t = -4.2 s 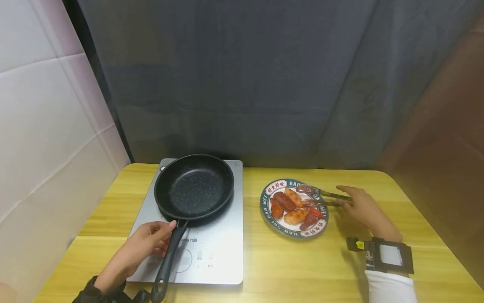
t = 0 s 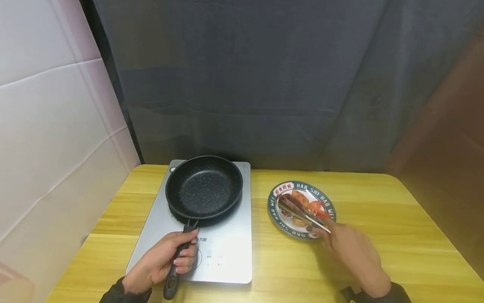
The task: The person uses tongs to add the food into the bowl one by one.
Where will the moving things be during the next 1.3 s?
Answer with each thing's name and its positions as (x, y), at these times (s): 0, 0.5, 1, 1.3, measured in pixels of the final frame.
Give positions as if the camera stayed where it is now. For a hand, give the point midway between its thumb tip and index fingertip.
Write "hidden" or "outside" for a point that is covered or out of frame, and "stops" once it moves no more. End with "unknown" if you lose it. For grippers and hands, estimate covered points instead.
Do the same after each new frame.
metal tongs: (309, 217) (291, 198) (255, 191) (238, 196)
red chicken drumette: (285, 208) (265, 188) (229, 185) (211, 193)
right hand: (324, 227) (307, 212) (275, 204) (258, 207)

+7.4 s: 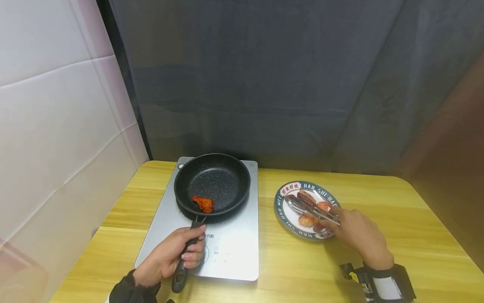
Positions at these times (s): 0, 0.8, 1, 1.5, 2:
metal tongs: (316, 210) (317, 209) (315, 206) (299, 189) (267, 181)
dark red meat rib: (298, 203) (295, 201) (291, 197) (274, 180) (240, 174)
right hand: (330, 217) (330, 215) (327, 212) (314, 197) (284, 190)

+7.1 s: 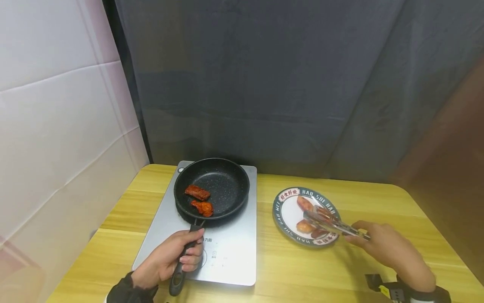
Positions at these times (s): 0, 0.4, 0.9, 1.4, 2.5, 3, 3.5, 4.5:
metal tongs: (338, 226) (337, 228) (338, 230) (330, 226) (329, 224) (327, 217) (295, 205) (249, 198)
golden chicken wing: (306, 226) (306, 226) (306, 226) (306, 226) (299, 213) (296, 205) (261, 194) (220, 196)
right hand: (352, 233) (353, 234) (351, 237) (343, 233) (343, 233) (340, 227) (313, 218) (266, 207)

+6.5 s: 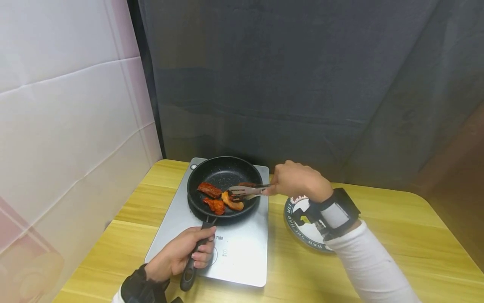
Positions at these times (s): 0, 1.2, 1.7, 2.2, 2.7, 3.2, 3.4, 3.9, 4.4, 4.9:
metal tongs: (259, 189) (326, 198) (342, 209) (345, 216) (343, 216) (343, 217) (344, 219) (345, 218) (330, 208) (290, 186)
golden chicken wing: (319, 207) (319, 207) (319, 207) (319, 207) (319, 207) (318, 207) (319, 206) (320, 204) (303, 192) (263, 175)
right hand: (277, 196) (340, 213) (354, 222) (357, 226) (355, 228) (353, 227) (354, 227) (356, 226) (338, 221) (306, 199)

